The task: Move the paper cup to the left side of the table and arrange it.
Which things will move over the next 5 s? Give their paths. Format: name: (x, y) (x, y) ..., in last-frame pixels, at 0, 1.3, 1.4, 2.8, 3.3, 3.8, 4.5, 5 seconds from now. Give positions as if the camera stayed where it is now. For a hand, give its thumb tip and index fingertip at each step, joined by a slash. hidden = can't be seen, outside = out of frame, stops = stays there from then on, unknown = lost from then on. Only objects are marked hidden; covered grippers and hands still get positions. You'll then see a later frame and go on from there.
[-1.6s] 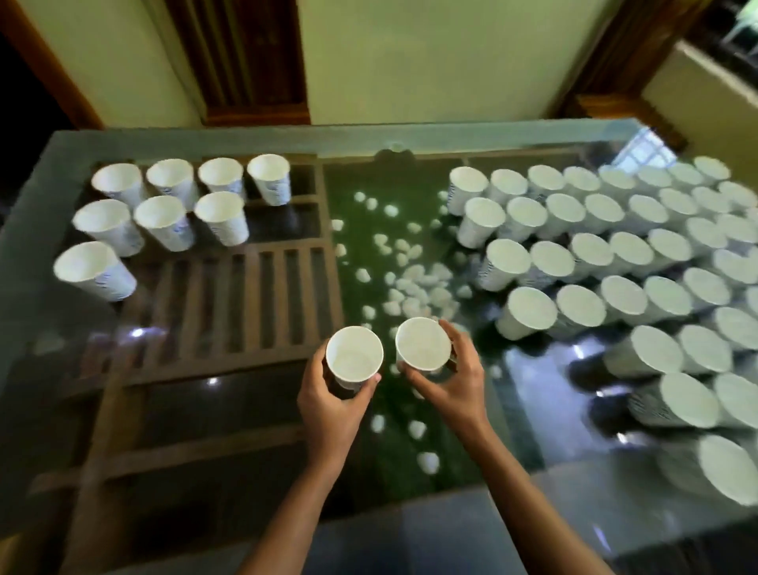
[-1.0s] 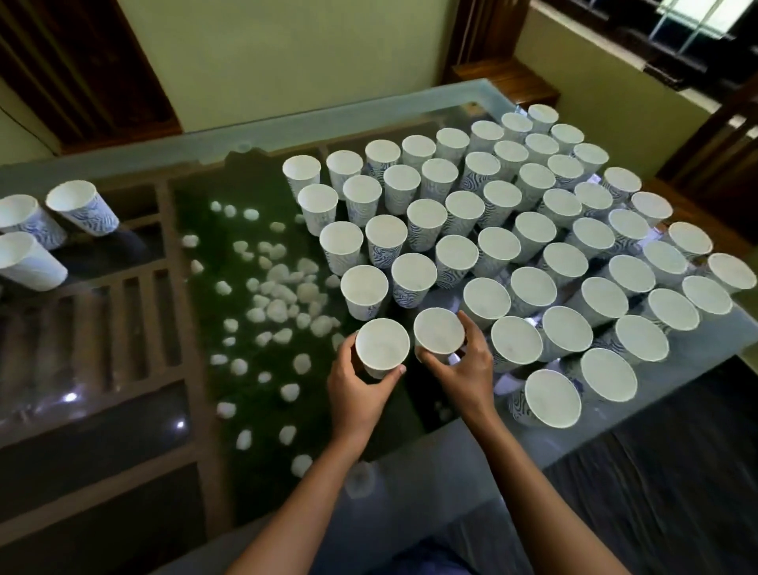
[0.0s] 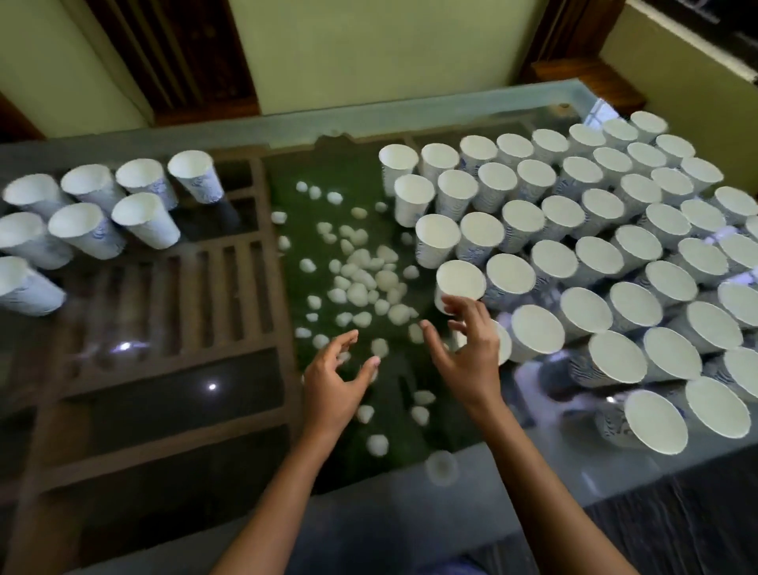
white paper cup with blue pattern: (88, 230) (105, 225) (110, 234) (517, 412) (521, 398) stops
white paper cup with blue pattern: (147, 221) (156, 216) (160, 219) (566, 399) (569, 388) stops
left hand: (369, 361)/(350, 332) (116, 226)/(75, 197) (125, 239)/(87, 210) (549, 444)/(518, 382) (557, 434)/(520, 371) (449, 384)/(429, 350) (136, 239)/(121, 218) (169, 181)/(147, 147)
right hand: (416, 323)/(430, 298) (127, 229)/(155, 186) (133, 235)/(163, 192) (549, 416)/(591, 379) (557, 411)/(598, 370) (491, 387)/(505, 349) (177, 245)/(184, 210) (175, 186)/(198, 144)

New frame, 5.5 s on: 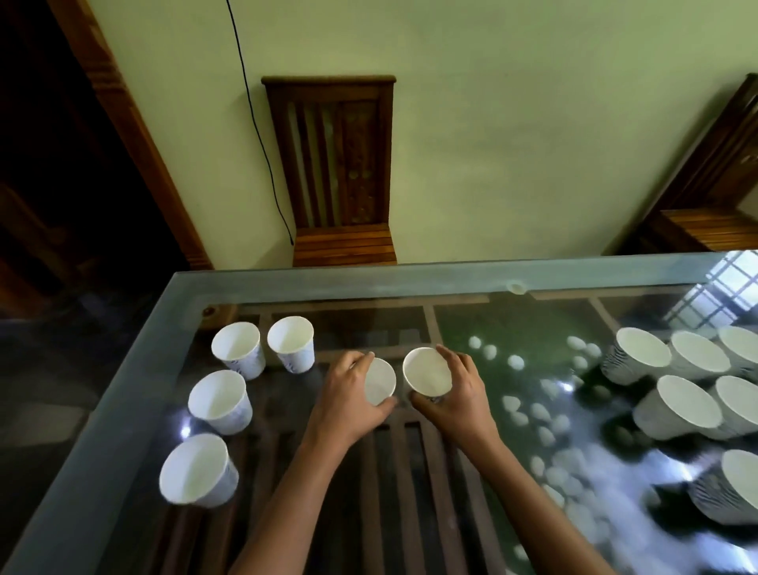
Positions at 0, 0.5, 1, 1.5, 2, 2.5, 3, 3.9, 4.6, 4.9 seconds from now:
white paper cup with blue pattern: (377, 382) outside outside outside outside outside outside hidden hidden hidden
white paper cup with blue pattern: (428, 375) outside outside outside outside outside hidden hidden hidden hidden
white paper cup with blue pattern: (199, 472) (199, 472) (199, 472) (199, 472) (199, 472) (199, 472) (199, 472) (209, 455) (230, 454) (373, 445)
white paper cup with blue pattern: (221, 402) (221, 402) (221, 402) (221, 402) (221, 402) (221, 402) (221, 402) (221, 402) (289, 408) (439, 412)
left hand: (397, 394)/(372, 348) outside outside outside outside outside outside (223, 462)/(168, 423) (252, 470)/(205, 423) (409, 470)/(363, 408)
right hand: (408, 395)/(436, 344) outside outside outside outside outside outside (215, 428)/(247, 379) (253, 432)/(293, 377) (421, 432)/(458, 384)

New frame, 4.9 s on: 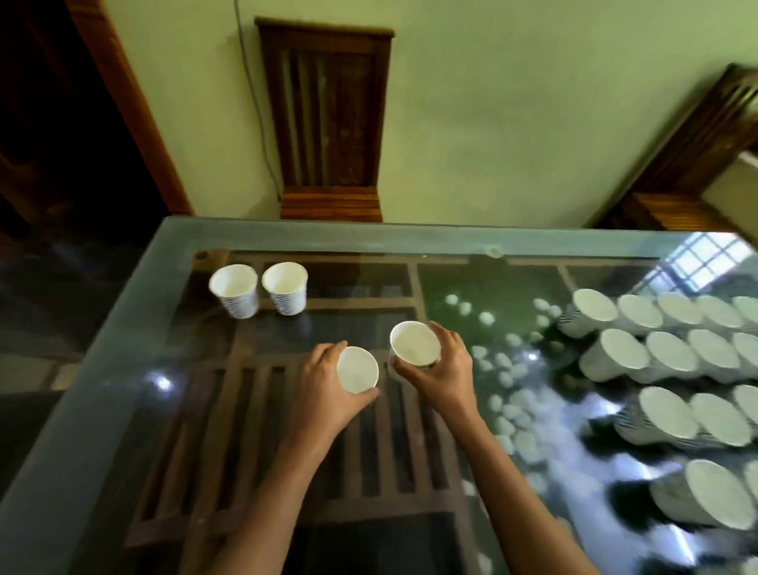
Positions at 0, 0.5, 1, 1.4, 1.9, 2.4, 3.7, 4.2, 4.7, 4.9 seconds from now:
white paper cup with blue pattern: (356, 371) (505, 325) (511, 312) (534, 342) (576, 357) (569, 359) stops
white paper cup with blue pattern: (415, 347) (549, 316) (545, 310) stops
white paper cup with blue pattern: (236, 290) (236, 290) (236, 290) (236, 290) (236, 290) (236, 290) (301, 316) (533, 411) (609, 426) (603, 423)
white paper cup with blue pattern: (287, 288) (287, 288) (287, 288) (287, 288) (287, 288) (287, 288) (356, 323) (596, 455) (643, 497) (640, 496)
left hand: (387, 388)/(350, 339) (522, 342)/(486, 299) (528, 328)/(496, 288) (555, 362)/(523, 317) (605, 378)/(563, 328) (440, 346)/(425, 326) (318, 333)/(285, 296) (559, 443)/(533, 388) (637, 458)/(604, 400) (629, 456)/(594, 395)
right hand: (399, 360)/(433, 324) (536, 322)/(567, 295) (534, 316)/(560, 291) (558, 337)/(582, 311) (622, 374)/(626, 354) (475, 355)/(475, 327) (331, 339)/(368, 299) (576, 475)/(628, 433) (633, 521)/(675, 476) (629, 519)/(673, 479)

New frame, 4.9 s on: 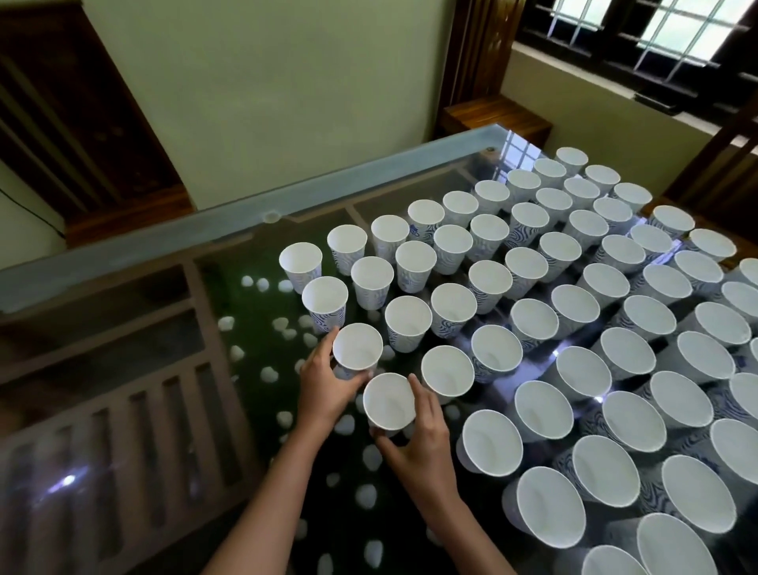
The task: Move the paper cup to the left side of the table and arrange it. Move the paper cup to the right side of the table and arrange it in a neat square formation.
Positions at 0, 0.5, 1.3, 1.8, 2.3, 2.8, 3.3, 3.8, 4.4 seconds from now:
left hand: (374, 373)/(339, 330) (350, 425)/(324, 390) outside outside outside outside outside outside outside
right hand: (376, 432)/(408, 377) (385, 456)/(423, 390) outside outside outside outside outside outside outside

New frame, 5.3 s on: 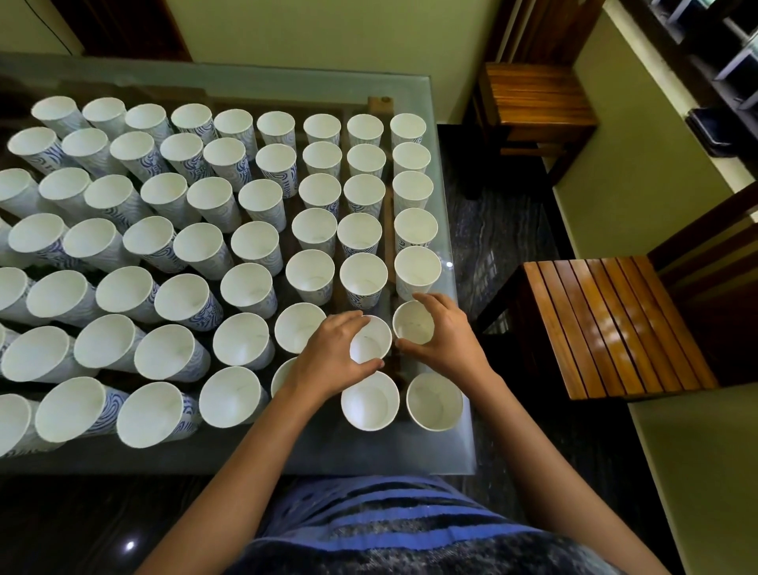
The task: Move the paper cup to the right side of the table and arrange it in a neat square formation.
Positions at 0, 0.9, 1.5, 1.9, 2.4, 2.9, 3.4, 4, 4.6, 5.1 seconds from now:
white paper cup with blue pattern: (415, 325) (430, 341) stops
white paper cup with blue pattern: (283, 379) (283, 379) (283, 379) (283, 379) (283, 379) (298, 385) (299, 406) stops
left hand: (381, 360)/(368, 312) (384, 358)/(369, 310) (389, 438)/(370, 381) (387, 435)/(370, 378) (290, 420)/(275, 380) (228, 432)/(230, 377) (233, 440)/(239, 380) (230, 445)/(238, 376) (253, 356)/(243, 309) (250, 355)/(244, 310)
right hand: (392, 343)/(414, 292) (411, 361)/(433, 304) (414, 434)/(434, 369) (421, 437)/(438, 370) (341, 425)/(347, 371) (273, 411)/(303, 364) (276, 434)/(303, 372) (272, 435)/(294, 363) (275, 347)/(297, 298) (276, 364)/(296, 309)

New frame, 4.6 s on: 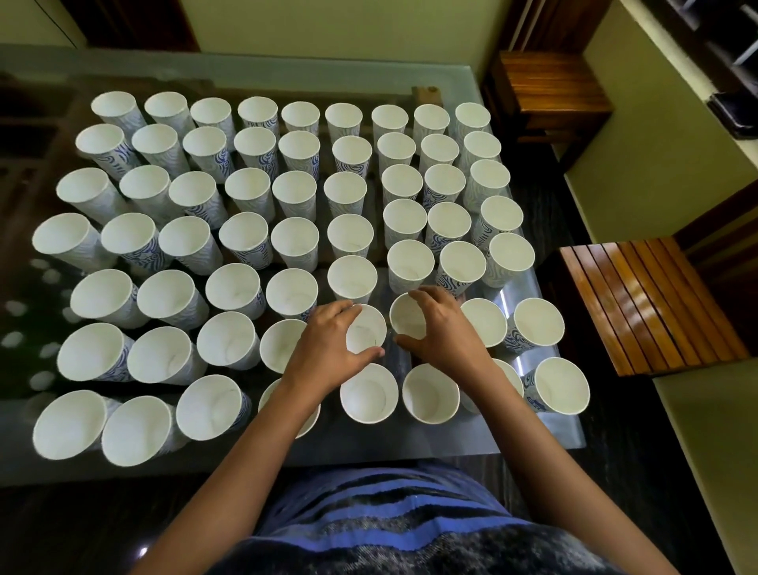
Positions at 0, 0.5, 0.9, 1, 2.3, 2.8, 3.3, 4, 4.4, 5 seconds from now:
white paper cup with blue pattern: (411, 317) (415, 332) stops
white paper cup with blue pattern: (213, 408) (213, 408) (213, 408) (213, 408) (213, 408) (213, 408) (215, 409) (222, 395) (219, 400) (217, 401)
left hand: (380, 346)/(359, 301) (374, 345)/(360, 302) (373, 347)/(361, 301) (371, 347)/(359, 304) (365, 425)/(347, 365) (211, 404)/(201, 364) (214, 446)/(220, 374) (220, 431)/(228, 368) (219, 437)/(228, 373) (239, 356)/(229, 313)
right hand: (396, 337)/(409, 287) (400, 353)/(411, 299) (400, 355)/(411, 297) (401, 354)/(411, 299) (403, 417)/(411, 358) (260, 406)/(274, 358) (263, 440)/(283, 377) (272, 431)/(287, 365) (263, 440)/(284, 373) (265, 370)/(287, 320)

